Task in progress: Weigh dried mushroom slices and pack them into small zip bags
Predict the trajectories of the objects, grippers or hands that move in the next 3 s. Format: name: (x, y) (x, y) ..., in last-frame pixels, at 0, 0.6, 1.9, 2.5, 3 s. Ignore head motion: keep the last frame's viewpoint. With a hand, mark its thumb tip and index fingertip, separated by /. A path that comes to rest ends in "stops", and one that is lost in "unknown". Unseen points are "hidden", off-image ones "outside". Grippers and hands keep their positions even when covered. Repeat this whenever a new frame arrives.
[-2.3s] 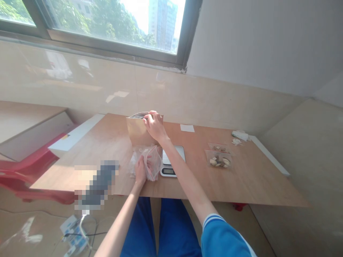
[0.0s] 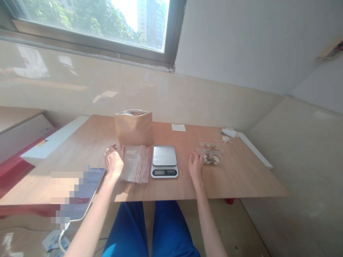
clear zip bag: (210, 158) (207, 161) (154, 173) (157, 171) (150, 175)
handful of dried mushroom slices: (212, 159) (208, 166) (157, 181) (157, 172) (147, 176)
left hand: (125, 147)/(117, 146) (145, 159)/(145, 152) (160, 168)/(160, 175) (141, 166)/(150, 167) (137, 168)/(148, 164)
right hand: (191, 156)/(190, 154) (209, 164)/(207, 163) (158, 171)/(156, 176) (173, 163)/(171, 168) (156, 179)/(148, 172)

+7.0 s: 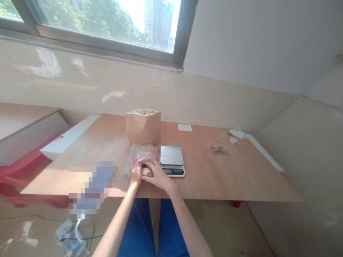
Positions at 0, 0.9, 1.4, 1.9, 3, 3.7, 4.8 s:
clear zip bag: (218, 148) (218, 148) (218, 148) (218, 148) (218, 148) (206, 164) (166, 167)
handful of dried mushroom slices: (146, 171) (156, 107) (148, 110) hidden hidden hidden hidden
handful of dried mushroom slices: (218, 149) (218, 149) (218, 149) (218, 149) (218, 149) (207, 166) (166, 167)
left hand: (139, 162)/(140, 159) (138, 158)/(141, 160) (139, 157)/(142, 161) (139, 158)/(143, 163) (137, 149)/(128, 144) (149, 160)/(150, 153) (162, 165)/(164, 178)
right hand: (143, 177)/(142, 165) (154, 106)/(156, 105) (144, 110)/(145, 108) (155, 149)/(157, 146) (194, 155)/(193, 151) (208, 165)/(205, 164) (166, 171)/(164, 178)

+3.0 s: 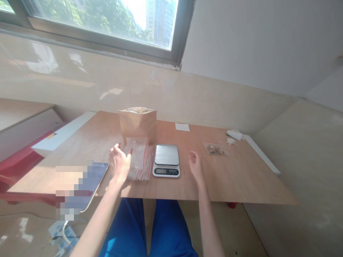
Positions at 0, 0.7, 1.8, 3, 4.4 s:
clear zip bag: (215, 148) (201, 164) (157, 168) (155, 177) (147, 171)
handful of dried mushroom slices: (215, 149) (201, 167) (157, 168) (150, 177) (156, 172)
left hand: (131, 148)/(121, 143) (142, 160)/(144, 153) (155, 165)/(156, 178) (140, 167)/(151, 164) (139, 167)/(143, 170)
right hand: (189, 155)/(189, 152) (203, 166)/(200, 164) (157, 172)/(155, 179) (174, 167)/(171, 165) (151, 173)/(154, 169)

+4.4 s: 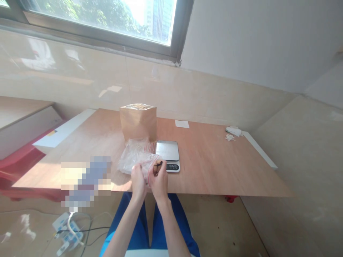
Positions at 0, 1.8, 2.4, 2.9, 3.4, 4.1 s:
clear zip bag: (148, 166) hidden (136, 157) stops
handful of dried mushroom slices: (157, 166) (179, 166) (175, 157) (129, 84) (129, 98) (137, 105)
right hand: (152, 168)/(155, 164) (176, 163)/(180, 163) (173, 153)/(176, 153) (128, 89)/(129, 84) (129, 102)/(130, 97) (136, 108)/(136, 106)

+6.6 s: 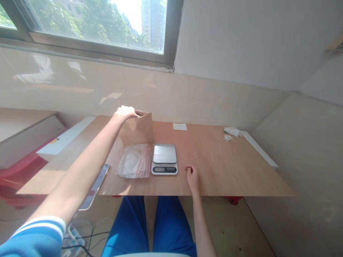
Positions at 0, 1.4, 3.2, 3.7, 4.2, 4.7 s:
pinch of pale dried mushroom slices: hidden hidden hidden hidden (129, 107) (144, 147)
left hand: (142, 119)/(135, 117) (163, 145)/(165, 142) (140, 123)/(140, 125) (139, 124)/(140, 123) (131, 102)/(129, 106) (143, 146)/(143, 149)
right hand: (190, 167)/(185, 168) (172, 146)/(171, 149) (189, 164)/(187, 162) (190, 164)/(188, 162) (91, 195)/(91, 184) (144, 170)/(138, 168)

